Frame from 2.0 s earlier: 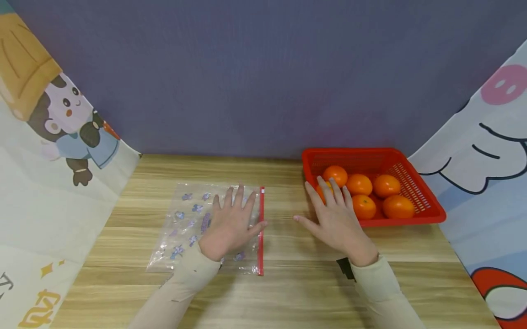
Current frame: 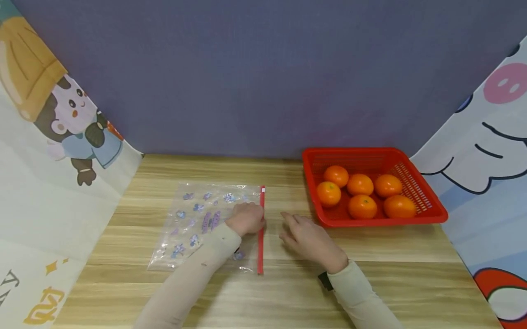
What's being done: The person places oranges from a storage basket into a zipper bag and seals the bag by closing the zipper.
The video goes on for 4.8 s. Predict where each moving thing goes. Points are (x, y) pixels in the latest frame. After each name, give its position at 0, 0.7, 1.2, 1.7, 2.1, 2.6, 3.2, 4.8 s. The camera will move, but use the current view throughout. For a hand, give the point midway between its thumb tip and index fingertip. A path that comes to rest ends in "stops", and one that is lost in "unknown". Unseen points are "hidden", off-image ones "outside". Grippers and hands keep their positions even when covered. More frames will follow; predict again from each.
clear zipper bag with red seal: (208, 228) (217, 230) (216, 231) (207, 223) (208, 225) (208, 220) (205, 218) (205, 215)
left hand: (261, 225) (249, 214) (239, 209) (207, 191) (201, 187) (213, 185) (214, 184) (209, 180)
right hand: (284, 227) (265, 212) (257, 209) (265, 211) (270, 211) (262, 205) (276, 195) (390, 182)

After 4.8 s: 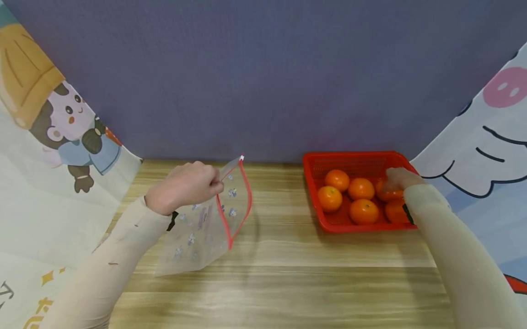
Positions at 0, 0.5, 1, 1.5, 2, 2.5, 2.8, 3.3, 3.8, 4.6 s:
clear zipper bag with red seal: (205, 223) (204, 223) (203, 223) (202, 224) (203, 224) (204, 223) (207, 222) (216, 215) stops
orange: (388, 189) (388, 188) (377, 178) (337, 172) (278, 183) (241, 190) (240, 190) (192, 228) stops
left hand: (210, 187) (209, 188) (209, 189) (208, 189) (211, 188) (210, 186) (210, 183) (209, 181) (202, 177) (200, 177)
right hand: (392, 187) (391, 190) (381, 177) (342, 172) (282, 184) (245, 191) (244, 190) (268, 180) (304, 178) (366, 204)

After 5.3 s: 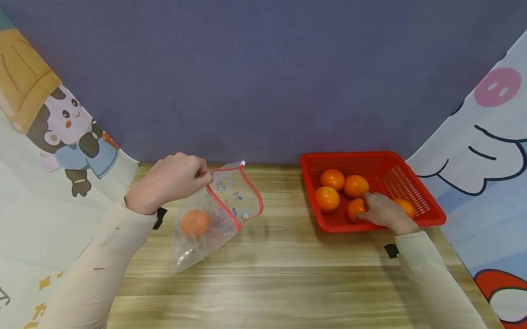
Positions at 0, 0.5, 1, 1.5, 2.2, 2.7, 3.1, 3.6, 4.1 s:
orange: (360, 210) (360, 204) (339, 188) (287, 178) (246, 200) (206, 228) stops
right hand: (363, 208) (363, 203) (343, 184) (289, 179) (246, 198) (262, 191) (300, 187) (352, 187) (393, 197)

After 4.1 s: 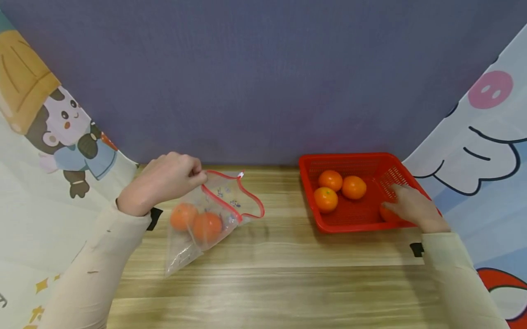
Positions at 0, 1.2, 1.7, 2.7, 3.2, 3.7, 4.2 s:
orange: (393, 212) (390, 206) (368, 191) (262, 194) (240, 212) (223, 222) (223, 222)
right hand: (390, 197) (392, 206) (370, 188) (264, 193) (246, 198) (271, 191) (308, 179)

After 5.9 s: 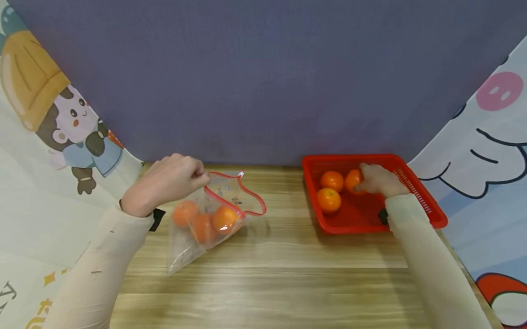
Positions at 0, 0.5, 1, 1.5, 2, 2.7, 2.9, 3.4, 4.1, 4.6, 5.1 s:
orange: (357, 182) (335, 175) (278, 186) (237, 188) (209, 203) stops
orange: (332, 181) (332, 181) (332, 181) (332, 181) (332, 181) (332, 181) (332, 181) (332, 181) (333, 181) (336, 172) (312, 172)
right hand: (360, 179) (338, 174) (283, 189) (241, 191) (244, 185) (287, 176) (300, 173) (337, 165) (339, 177) (340, 170) (316, 171)

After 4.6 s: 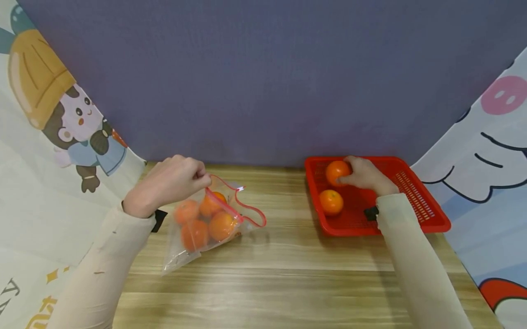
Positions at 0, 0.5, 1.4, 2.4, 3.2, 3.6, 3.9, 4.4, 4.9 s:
orange: (339, 174) (315, 173) (246, 196) (224, 199) (216, 225) stops
right hand: (343, 172) (319, 172) (250, 198) (228, 200) (226, 196) (250, 193) (295, 180) (332, 196) (332, 202)

